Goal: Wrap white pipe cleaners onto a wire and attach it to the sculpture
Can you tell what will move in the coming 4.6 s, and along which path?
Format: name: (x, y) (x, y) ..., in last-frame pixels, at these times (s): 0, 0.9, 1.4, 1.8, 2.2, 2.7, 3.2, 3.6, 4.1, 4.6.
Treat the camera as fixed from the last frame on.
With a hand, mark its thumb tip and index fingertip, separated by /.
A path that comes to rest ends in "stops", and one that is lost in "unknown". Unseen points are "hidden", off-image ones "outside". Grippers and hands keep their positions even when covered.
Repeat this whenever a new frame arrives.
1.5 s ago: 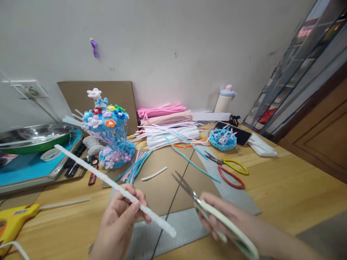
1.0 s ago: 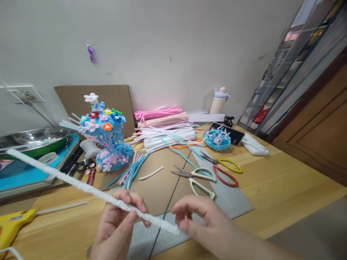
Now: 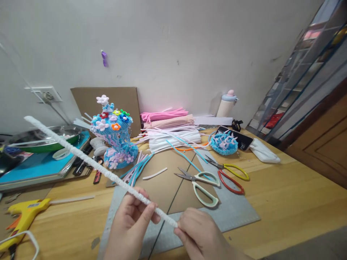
white pipe-cleaner-wrapped wire: (106, 173) (149, 154) (175, 136) (191, 102) (236, 205) (235, 209) (233, 191) (235, 199) (239, 213) (240, 214)
left hand: (155, 200)/(146, 197) (171, 204)/(173, 209) (168, 193)/(169, 189) (165, 193)/(166, 193) (168, 206)/(171, 202) (168, 200)/(168, 206) (165, 198)/(167, 200) (166, 201)/(169, 204) (166, 207)/(172, 208) (167, 206)/(170, 211)
right hand: (180, 229)/(185, 243) outside/(180, 253) (167, 196)/(171, 200) (168, 206)/(169, 209) (185, 205)/(181, 214) (181, 203)/(174, 203) (173, 197)/(170, 201) (176, 200)/(170, 202) (178, 205)/(179, 216) (182, 206)/(183, 216)

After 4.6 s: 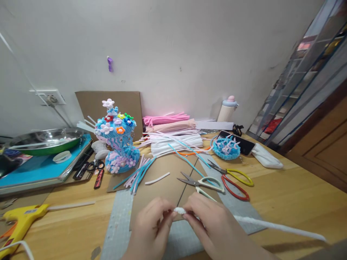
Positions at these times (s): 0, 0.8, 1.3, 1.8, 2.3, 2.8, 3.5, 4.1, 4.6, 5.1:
white pipe-cleaner-wrapped wire: (249, 220) (244, 217) (305, 241) (252, 227) (268, 232) (249, 220) (264, 222) (261, 221) (243, 223) (250, 226)
left hand: (173, 212)/(175, 217) (175, 215)/(179, 219) (177, 222)/(181, 225) (178, 210)/(172, 227) (181, 209)/(172, 223) (175, 217)/(177, 215) (180, 222)/(182, 226) (169, 219)/(172, 225) (172, 224)/(174, 227) (175, 242)/(183, 235)
right hand: (189, 212)/(190, 222) (186, 215)/(188, 225) (188, 221)/(191, 239) (182, 217)/(190, 231) (188, 227)/(183, 231) (188, 213)/(192, 227) (191, 227)/(194, 238) (202, 218)/(199, 225) (188, 224)/(177, 222) (195, 231)/(183, 236)

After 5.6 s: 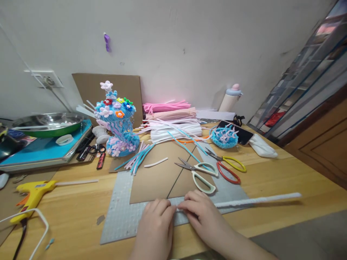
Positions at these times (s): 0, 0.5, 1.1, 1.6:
white pipe-cleaner-wrapped wire: (239, 202) (243, 210) (251, 216) (252, 224)
thin dark wire: (178, 178) (178, 178) (178, 178) (172, 189)
left hand: (171, 213)/(178, 212) (170, 222)/(179, 212) (175, 225)/(179, 212) (173, 228)/(181, 215)
right hand: (187, 209)/(176, 210) (185, 224)/(175, 210) (181, 230)/(173, 219) (181, 229)/(172, 218)

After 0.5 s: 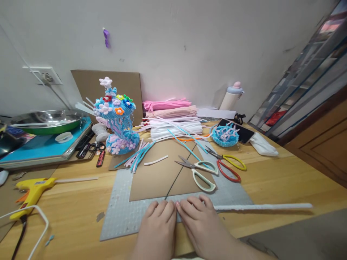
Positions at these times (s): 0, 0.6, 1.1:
white pipe-cleaner-wrapped wire: (243, 207) (251, 214) (252, 222)
thin dark wire: (178, 175) (178, 175) (172, 187)
left hand: (170, 219)/(179, 209) (175, 223)/(179, 209) (173, 225)/(180, 212)
right hand: (184, 221)/(175, 207) (180, 227)/(173, 216) (181, 227)/(172, 216)

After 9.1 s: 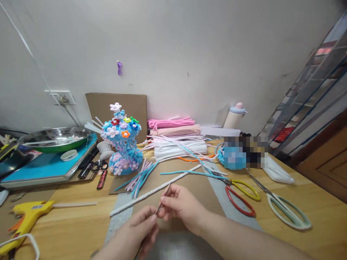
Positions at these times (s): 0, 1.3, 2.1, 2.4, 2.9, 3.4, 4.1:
thin dark wire: (162, 204) hidden (154, 218) (158, 224) (162, 230) stops
white pipe cleaner: hidden (173, 144) (157, 184) (197, 182) (194, 182) stops
right hand: (159, 192)/(163, 197) (164, 146)/(163, 144) (170, 172)/(161, 177) (176, 211)/(161, 214) (174, 220)/(167, 225) (177, 226)/(172, 227) (174, 225)/(169, 229)

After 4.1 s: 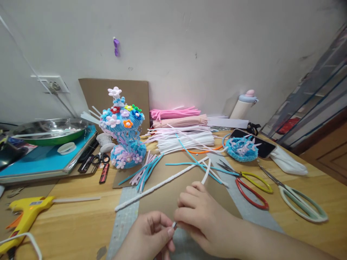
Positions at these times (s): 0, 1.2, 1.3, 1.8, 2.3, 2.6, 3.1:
thin dark wire: (173, 227) (172, 241) (172, 238) (176, 233) (168, 224) (172, 229) (185, 258)
white pipe cleaner: (205, 177) (200, 181) (201, 179) (200, 180) (208, 182) (212, 187) (217, 174)
left hand: (178, 226)/(173, 230) (178, 227)/(173, 238) (178, 228)/(173, 235) (182, 232)/(175, 240) (174, 223)/(166, 236) (177, 230)/(167, 242) outside
right hand: (186, 222)/(182, 226) (185, 234)/(187, 234) (187, 231)/(188, 233) (186, 232)/(188, 237) (186, 221)/(184, 226) (189, 240)/(185, 241) (193, 243)/(189, 255)

